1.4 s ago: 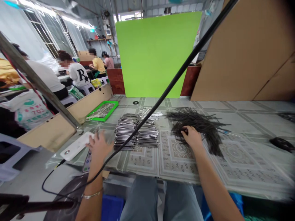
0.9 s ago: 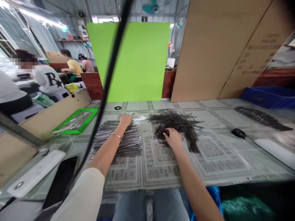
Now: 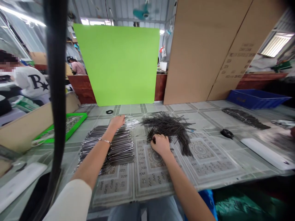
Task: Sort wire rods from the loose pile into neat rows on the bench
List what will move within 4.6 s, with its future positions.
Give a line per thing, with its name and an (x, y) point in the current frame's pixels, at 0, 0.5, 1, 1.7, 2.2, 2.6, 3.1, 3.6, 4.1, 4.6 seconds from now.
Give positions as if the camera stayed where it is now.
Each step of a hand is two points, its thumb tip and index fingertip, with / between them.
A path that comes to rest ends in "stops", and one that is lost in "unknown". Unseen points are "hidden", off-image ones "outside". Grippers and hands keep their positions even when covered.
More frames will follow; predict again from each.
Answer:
thin silver wire rod: hidden (128, 130) (133, 134) (133, 135) (136, 137) (137, 138) (137, 143) (140, 141) (142, 138) (123, 142)
thin black rod: hidden hidden (147, 137) (147, 137) (147, 138) (147, 140) (144, 144) (144, 140) (146, 137) (127, 142)
left hand: (124, 120)/(124, 120) (129, 131)/(129, 132) (129, 137)/(132, 138) (128, 138)/(131, 136) (129, 138)/(132, 137) (131, 139)/(133, 138) (137, 140)/(136, 134) (137, 153)/(136, 138) (119, 140)/(118, 129) (105, 131)/(106, 125)
right hand: (153, 141)/(154, 141) (156, 140)/(155, 140) (150, 138)/(147, 136) (150, 138)/(147, 137) (150, 139)/(147, 138) (148, 141)/(145, 139) (143, 145)/(139, 144) (143, 141)/(142, 140) (147, 138)/(146, 136) (124, 142)/(123, 143)

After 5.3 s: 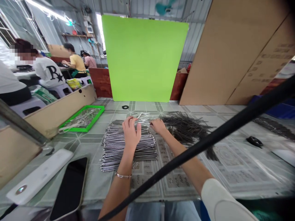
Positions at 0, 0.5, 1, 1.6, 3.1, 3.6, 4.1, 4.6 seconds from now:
thin silver wire rod: hidden (154, 124) (161, 131) (159, 132) (157, 134) (154, 137) (140, 133) hidden
thin black rod: hidden hidden hidden (167, 132) (161, 135) (159, 138) (143, 134) hidden
left hand: (138, 124)/(138, 120) (143, 125)/(143, 122) (157, 134)/(156, 134) (157, 135)/(157, 134) (158, 135)/(159, 129) (161, 141)/(157, 125) (137, 130)/(133, 118) (141, 125)/(141, 123)
right hand: (151, 126)/(151, 125) (158, 126)/(158, 126) (166, 132)/(165, 130) (167, 135)/(164, 133) (160, 136)/(157, 135) (155, 139)/(152, 138) (139, 137)/(138, 137) (154, 128)/(152, 124)

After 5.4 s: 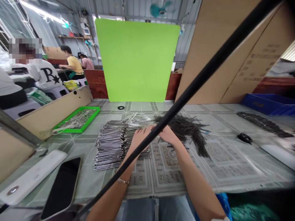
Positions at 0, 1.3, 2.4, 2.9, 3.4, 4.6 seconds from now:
thin silver wire rod: (153, 126) (147, 131) hidden (147, 134) hidden (145, 130)
left hand: (151, 135)/(153, 128) (147, 131)/(146, 130) unknown
right hand: (154, 129)/(152, 131) (169, 120)/(167, 119) (152, 131)/(149, 130) (148, 135)/(146, 135) (164, 120)/(162, 120) (149, 129)/(147, 123)

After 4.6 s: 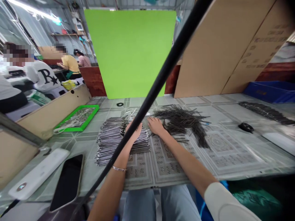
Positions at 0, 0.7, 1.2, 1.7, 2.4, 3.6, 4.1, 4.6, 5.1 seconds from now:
thin silver wire rod: (143, 125) (146, 124) (148, 124) (147, 123) (146, 123) (146, 124) (145, 127) (138, 129) hidden
thin black rod: hidden hidden hidden (155, 122) (155, 123) (155, 124) (150, 127) (145, 131) (138, 136)
left hand: (141, 123)/(140, 121) (150, 128)/(150, 120) (145, 126)/(143, 125) (144, 125)/(142, 125) (143, 125)/(142, 126) (144, 126)/(142, 127) (149, 130)/(145, 116) (122, 120)/(121, 109) (114, 121)/(118, 113)
right hand: (149, 124)/(146, 118) (152, 121)/(151, 120) (154, 129)/(154, 126) (154, 122)/(151, 122) (153, 124)/(151, 123) (153, 124)/(151, 124) (147, 129)/(145, 128) (141, 130)/(138, 130) (135, 142)/(134, 139)

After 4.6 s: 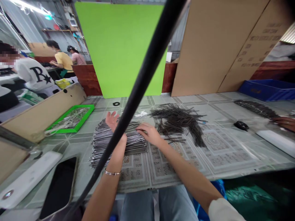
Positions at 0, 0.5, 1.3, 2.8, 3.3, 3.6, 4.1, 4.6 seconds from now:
thin black rod: (141, 131) (135, 136) hidden hidden hidden hidden hidden hidden
left hand: (117, 120)/(116, 108) (109, 122)/(112, 113) (133, 122)/(134, 121) (140, 121)/(140, 120) (140, 119)/(139, 120) (140, 117)/(140, 118) (132, 120)/(131, 119) (131, 120)/(131, 120)
right hand: (137, 131)/(135, 131) (131, 142)/(130, 140) (157, 127)/(158, 125) (160, 125)/(160, 123) stops

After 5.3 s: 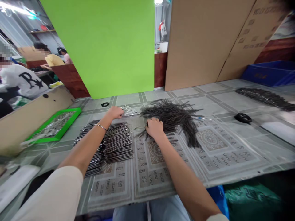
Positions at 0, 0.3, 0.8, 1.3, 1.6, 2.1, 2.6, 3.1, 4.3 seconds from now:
thin silver wire rod: hidden hidden hidden hidden hidden hidden (117, 109) (128, 107) (129, 135)
thin black rod: hidden hidden hidden hidden hidden hidden hidden (137, 141) (140, 136)
left hand: (122, 117)/(121, 117) (119, 113)/(117, 111) (112, 120)/(111, 118) (124, 114)/(122, 112) (110, 117)/(110, 116) (114, 114)/(112, 114) (118, 113)/(117, 112) (122, 111)/(127, 110) (129, 139)/(128, 138)
right hand: (148, 126)/(148, 124) (148, 125)/(148, 124) (147, 126)/(148, 124) (147, 126)/(148, 124) (147, 126)/(148, 124) (147, 126)/(148, 124) (143, 127)/(142, 123) (137, 141)/(136, 138) (147, 136)/(144, 135)

